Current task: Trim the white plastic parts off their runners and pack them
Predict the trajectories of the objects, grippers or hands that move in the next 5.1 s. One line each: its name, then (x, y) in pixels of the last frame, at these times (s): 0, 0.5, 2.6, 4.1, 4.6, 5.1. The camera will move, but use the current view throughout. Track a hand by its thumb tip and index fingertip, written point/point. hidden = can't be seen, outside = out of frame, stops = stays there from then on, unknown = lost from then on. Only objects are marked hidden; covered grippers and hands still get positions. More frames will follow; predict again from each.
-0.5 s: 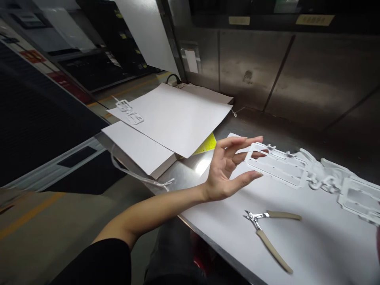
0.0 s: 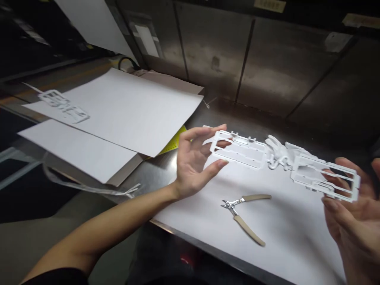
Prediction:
beige-handled cutters: (239, 212) (239, 212) (239, 212) (272, 186) (270, 184) (264, 185)
white plastic frame: (239, 150) (236, 149) (223, 143) (238, 157) (244, 168) (238, 175)
white plastic frame: (325, 178) (324, 177) (264, 139) (297, 148) (307, 165) (295, 164)
white plastic runner: (279, 162) (276, 163) (246, 141) (264, 153) (275, 166) (265, 170)
left hand: (228, 167)/(214, 134) (227, 167)/(213, 135) (234, 161)/(220, 134) (238, 157)/(239, 161) (243, 169)/(244, 172) (247, 192)/(245, 171)
right hand: (314, 199)/(375, 162) (310, 197)/(375, 166) (278, 202)/(278, 198) (271, 190)/(263, 184) (269, 190)/(262, 192) (264, 193)/(262, 199)

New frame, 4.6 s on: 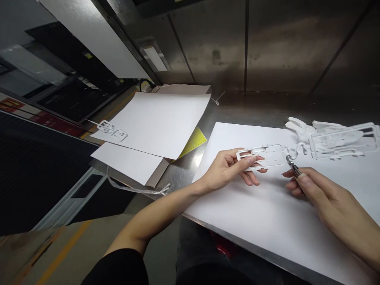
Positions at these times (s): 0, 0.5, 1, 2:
beige-handled cutters: (297, 172) (290, 173) (292, 176) (285, 181)
white plastic frame: (261, 158) (255, 166) (257, 169) (251, 175)
white plastic frame: (344, 142) (327, 143) (321, 143) (301, 150)
white plastic runner: (298, 150) (286, 157) (287, 157) (273, 163)
left hand: (259, 158)/(263, 162) (268, 183)/(264, 161) (269, 178)/(268, 169) (269, 176)/(262, 177)
right hand: (297, 179)/(289, 182) (289, 182)/(290, 189) (288, 183)/(283, 181) (280, 186)/(283, 195)

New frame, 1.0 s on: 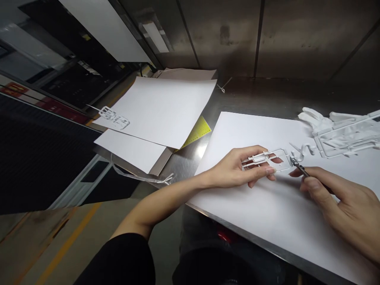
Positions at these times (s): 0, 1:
beige-handled cutters: (303, 172) (295, 176)
white plastic frame: (267, 162) (260, 169)
white plastic frame: (349, 136) (322, 143)
white plastic runner: (303, 151) (287, 157)
left hand: (282, 173)/(279, 163) (281, 171)/(271, 171)
right hand: (301, 179)/(293, 176) (291, 182)/(292, 190)

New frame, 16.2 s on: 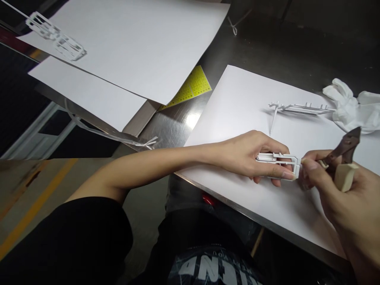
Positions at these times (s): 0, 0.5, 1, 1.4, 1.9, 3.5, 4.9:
beige-handled cutters: (352, 164) (348, 163) (315, 148) (367, 103) outside outside hidden
white plastic frame: (278, 165) (273, 150) (251, 92) (225, 109) stops
white plastic frame: (306, 109) (306, 109) (306, 109) (306, 109) (341, 128) (304, 135) (306, 101)
white plastic runner: (275, 110) (275, 110) (275, 110) (317, 118) outside (363, 140) (370, 91)
left hand: (312, 186)/(288, 181) (314, 161)/(288, 157) (263, 95)/(254, 92) (264, 107)/(269, 45) (303, 146)/(314, 92) (319, 94)/(275, 137) (293, 143)/(314, 77)

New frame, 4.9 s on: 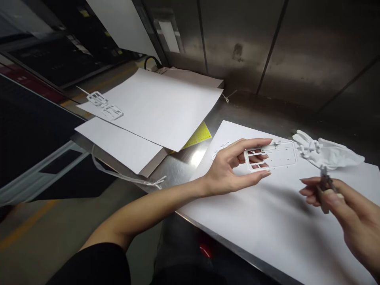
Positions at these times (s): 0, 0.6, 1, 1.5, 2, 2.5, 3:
beige-handled cutters: hidden (314, 190) (300, 186) (295, 183) (311, 193) (290, 202) (307, 219)
white plastic frame: (271, 156) (282, 171) (274, 174) (271, 173) (271, 175) (255, 156) hidden
white plastic runner: (307, 149) (313, 168) (302, 169) (297, 169) (303, 164) (303, 164) outside
left hand: (270, 183)/(272, 144) (270, 197)/(276, 157) (272, 192)/(280, 160) (271, 189)/(279, 160) (272, 191)/(275, 162) (252, 162)/(247, 147) unknown

